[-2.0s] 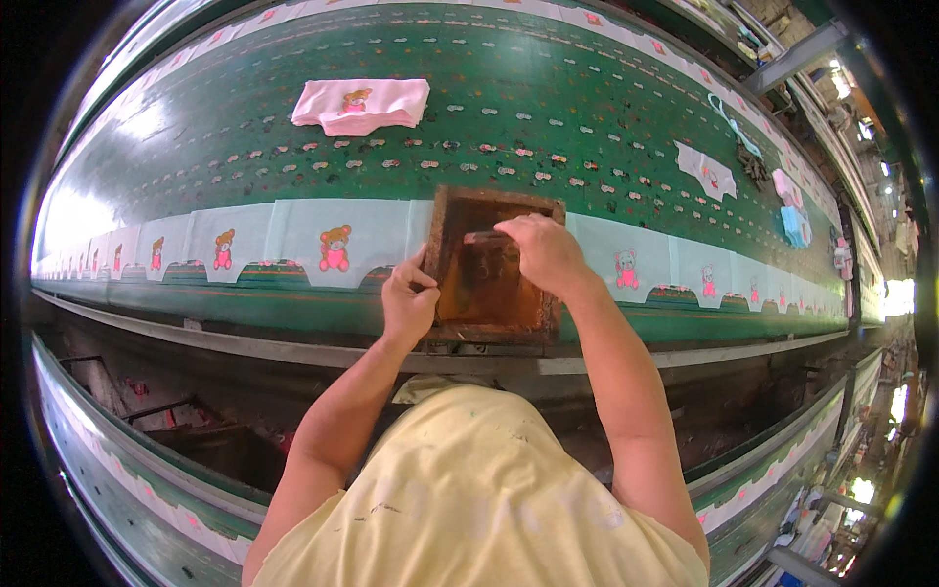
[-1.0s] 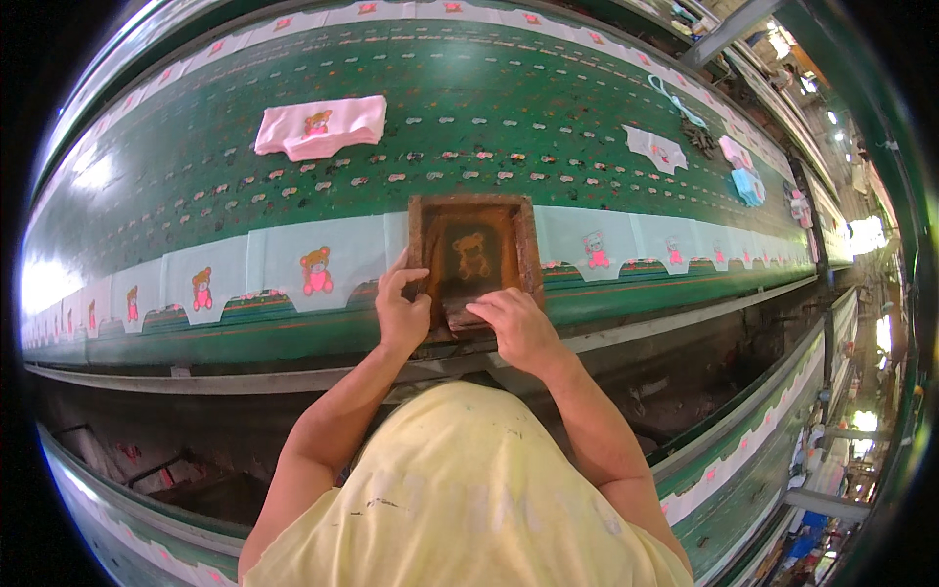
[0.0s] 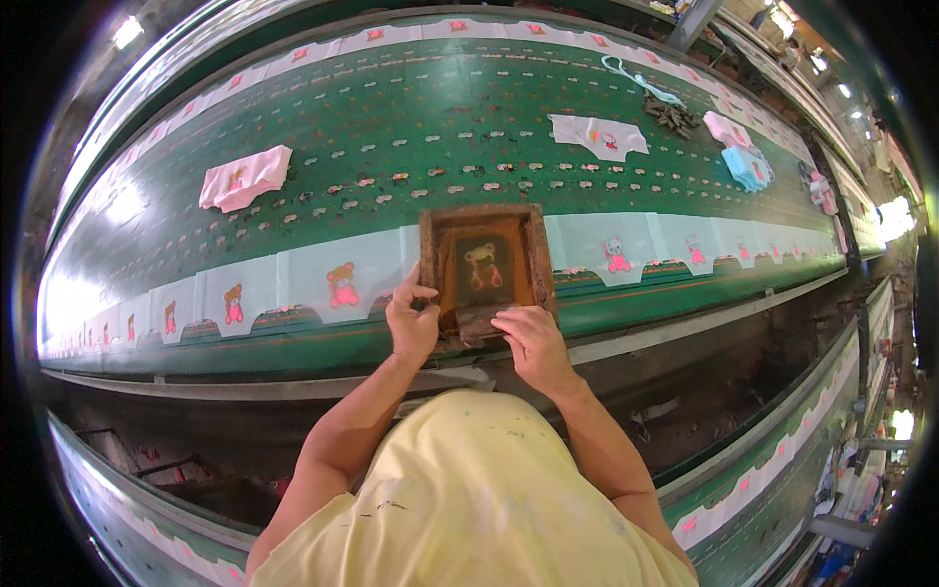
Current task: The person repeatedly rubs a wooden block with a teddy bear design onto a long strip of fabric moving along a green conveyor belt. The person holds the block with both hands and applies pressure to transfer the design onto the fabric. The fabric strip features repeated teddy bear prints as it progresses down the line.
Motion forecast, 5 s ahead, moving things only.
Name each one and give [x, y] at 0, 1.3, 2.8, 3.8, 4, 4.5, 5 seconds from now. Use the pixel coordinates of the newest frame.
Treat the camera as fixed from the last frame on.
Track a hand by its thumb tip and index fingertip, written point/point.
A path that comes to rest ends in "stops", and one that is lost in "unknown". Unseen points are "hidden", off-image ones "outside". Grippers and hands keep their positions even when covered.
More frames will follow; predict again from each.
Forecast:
wooden printing screen with teddy bear stencil: [486, 276] [486, 274] [492, 276] [612, 264] stops
small wooden squeegee: [486, 321] [486, 246] [491, 328] [615, 309] [616, 308] [626, 308] [627, 286]
left hand: [429, 306]/[430, 296] [433, 300]/[431, 295] [440, 305]/[438, 302] [561, 288]/[563, 282] [561, 287]/[561, 282] [561, 288]/[562, 283] [565, 290]/[565, 288]
right hand: [505, 338]/[495, 322] [512, 244]/[488, 234] [509, 350]/[491, 327] [658, 314]/[656, 295] [661, 312]/[660, 295] [644, 321]/[634, 304] [649, 283]/[633, 273]

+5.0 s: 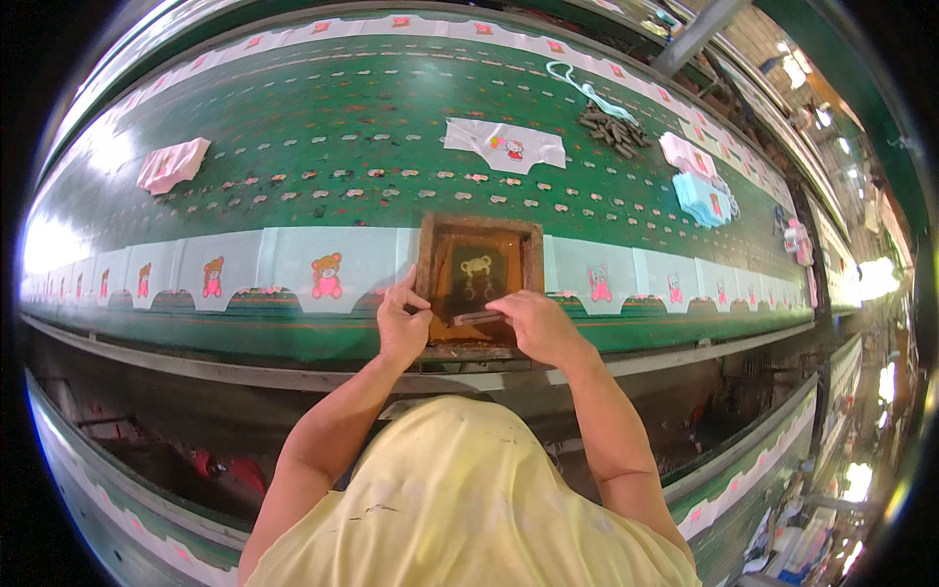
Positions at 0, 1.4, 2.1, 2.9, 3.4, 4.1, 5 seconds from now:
wooden printing screen with teddy bear stencil: [478, 285] [478, 287] [479, 289] [594, 292] [581, 294] [592, 287] [592, 292]
small wooden squeegee: [481, 317] [472, 330] [470, 339] [571, 336] [579, 335] [585, 289] [583, 330]
left hand: [421, 311]/[420, 309] [418, 315]/[416, 311] [416, 309]/[418, 302] [538, 309]/[540, 304] [535, 312]/[536, 309] [545, 311]/[546, 308] [545, 314]/[548, 310]
right hand: [511, 318]/[491, 303] [499, 342]/[474, 322] [525, 363]/[531, 337] [630, 355]/[635, 335] [615, 358]/[616, 339] [627, 294]/[612, 282] [617, 339]/[601, 322]

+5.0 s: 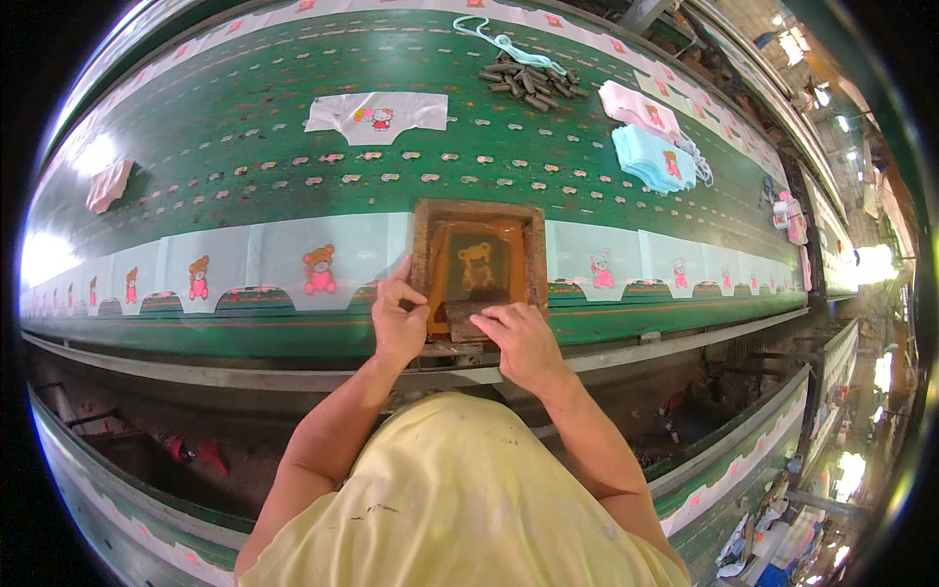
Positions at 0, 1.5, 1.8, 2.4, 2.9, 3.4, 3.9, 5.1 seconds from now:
wooden printing screen with teddy bear stencil: [478, 276] [598, 281] [596, 275] [599, 276] [601, 276] [591, 273] [581, 280] [606, 277]
small wooden squeegee: [478, 321] [606, 321] [606, 321] [606, 321] [606, 321] [606, 310] [592, 248] [605, 315]
left hand: [419, 304]/[417, 300] [550, 297]/[553, 295] [547, 294]/[547, 295] [557, 293]/[556, 292] [561, 296]/[560, 289] [542, 294]/[542, 290] [536, 294]/[538, 290] [552, 298]/[559, 291]
right hand: [502, 337]/[477, 316] [813, 505]/[809, 483] [811, 506]/[809, 489] [788, 551]/[789, 542] [634, 330]/[637, 310] [622, 322]/[615, 308] [620, 253]/[603, 240] [624, 327]/[618, 312]

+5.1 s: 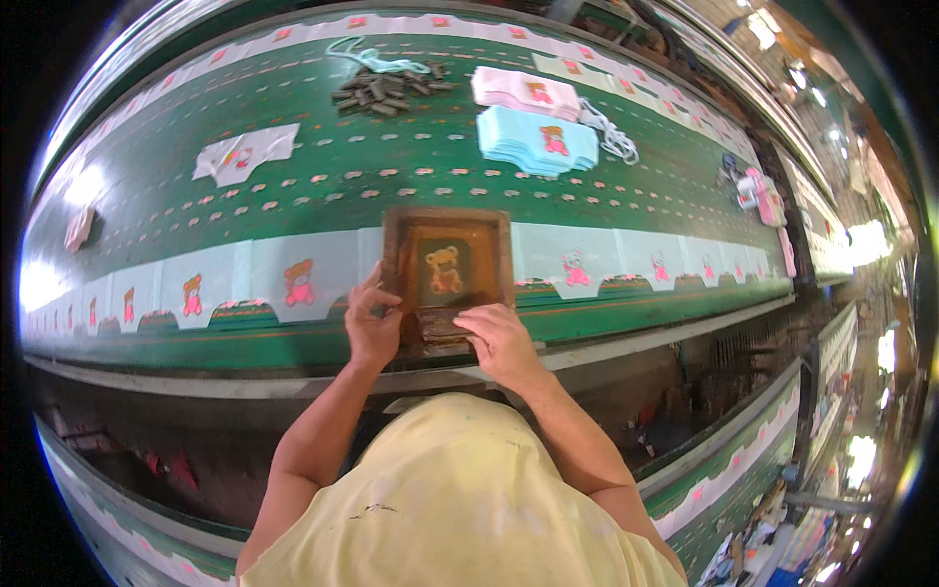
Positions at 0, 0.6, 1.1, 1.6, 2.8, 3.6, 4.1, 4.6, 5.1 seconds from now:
wooden printing screen with teddy bear stencil: [448, 282] [561, 276] [571, 274] [553, 278] [569, 275] [575, 276] [642, 270] [657, 271] [637, 273]
small wooden squeegee: [450, 326] [563, 316] [576, 309] [574, 313] [575, 300] [577, 316] [646, 305] [664, 302] [659, 301]
left hand: [391, 310]/[394, 302] [506, 296]/[511, 292] [510, 298]/[511, 294] [507, 300]/[509, 296] [525, 299]/[528, 299] [525, 297]/[528, 294] [598, 290]/[603, 285] [613, 291]/[616, 288] [608, 292]/[610, 289]
right hand: [475, 338]/[459, 320] [587, 327]/[582, 314] [597, 318]/[595, 306] [595, 319]/[583, 305] [596, 308]/[577, 296] [603, 335]/[594, 321] [665, 321]/[659, 307] [681, 311]/[678, 301] [675, 305]/[667, 295]

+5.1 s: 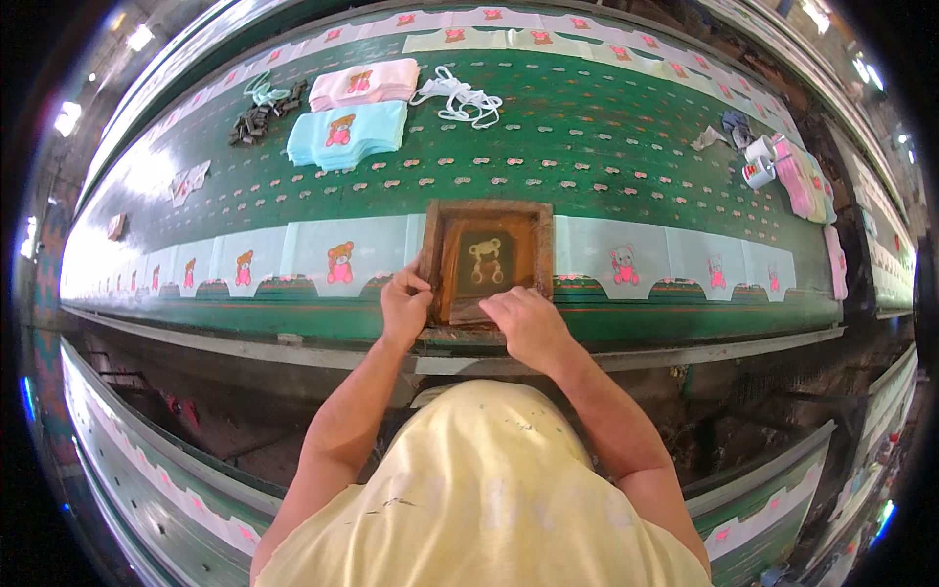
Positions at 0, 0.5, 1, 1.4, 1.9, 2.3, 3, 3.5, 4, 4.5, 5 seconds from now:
wooden printing screen with teddy bear stencil: [486, 271] [490, 271] [491, 270] [486, 271] [492, 274] [489, 270] [615, 272] [612, 272] [609, 274] [618, 275] [620, 273]
small wooden squeegee: [480, 311] [484, 225] [479, 289] [477, 317] [475, 321] [484, 322] [629, 322] [651, 321] [646, 311] [638, 240] [634, 282]
left hand: [427, 294]/[424, 289] [431, 292]/[427, 287] [430, 298]/[427, 293] [427, 295]/[426, 291] [435, 296]/[434, 290] [437, 292]/[435, 288] [557, 290]/[559, 286] [560, 293]/[559, 290] [557, 293]/[558, 289] [566, 297]/[565, 292] [569, 300]/[570, 295]
right hand: [506, 321]/[487, 303] [514, 231]/[492, 216] [507, 305]/[482, 288] [498, 343]/[479, 319] [487, 357]/[483, 326] [535, 334]/[541, 315] [654, 338]/[658, 320] [638, 345]/[635, 327] [639, 322]/[624, 308] [645, 246]/[628, 232] [642, 298]/[622, 281]

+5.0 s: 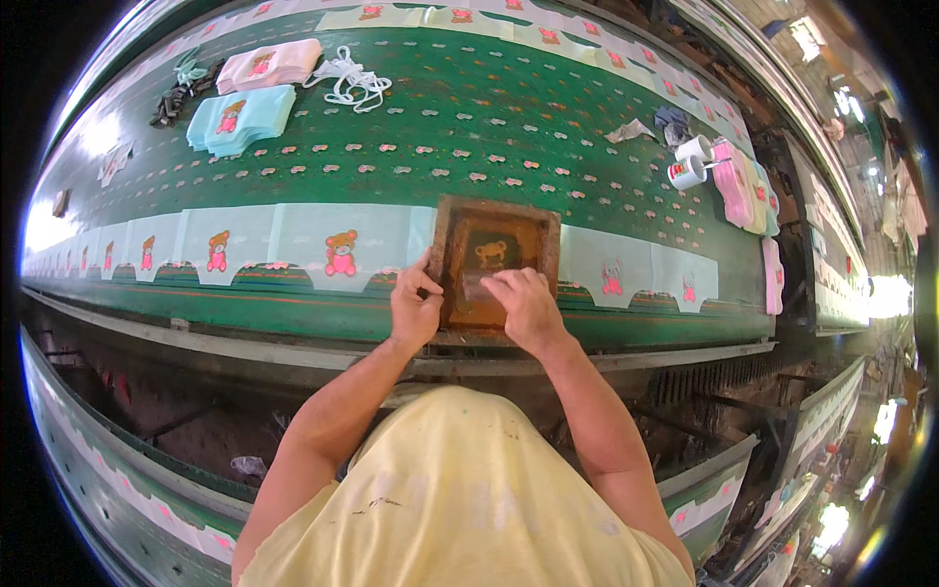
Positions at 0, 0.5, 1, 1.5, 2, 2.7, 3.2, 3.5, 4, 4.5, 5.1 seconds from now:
wooden printing screen with teddy bear stencil: [493, 270] [494, 274] [495, 275] [554, 274] [608, 284] [596, 283] [604, 282] stops
small wooden squeegee: [491, 285] [485, 328] [491, 326] [558, 332] [617, 330] [621, 330] [621, 330] [621, 330] [621, 330] [620, 316] [618, 245]
left hand: [434, 295]/[434, 291] [437, 292]/[441, 275] [436, 293]/[444, 279] [492, 291]/[504, 285] [548, 299]/[554, 289] [547, 303]/[548, 300] [556, 307]/[557, 303] [558, 307]/[558, 302] stops
right hand: [511, 300]/[488, 280] [491, 354]/[484, 325] [520, 338]/[533, 315] [585, 339]/[591, 320] [642, 341]/[646, 325] [610, 314]/[617, 285] [591, 298]/[598, 265] [607, 288]/[617, 259] [617, 326]/[619, 295] [637, 317]/[622, 305] [636, 258]/[622, 241]

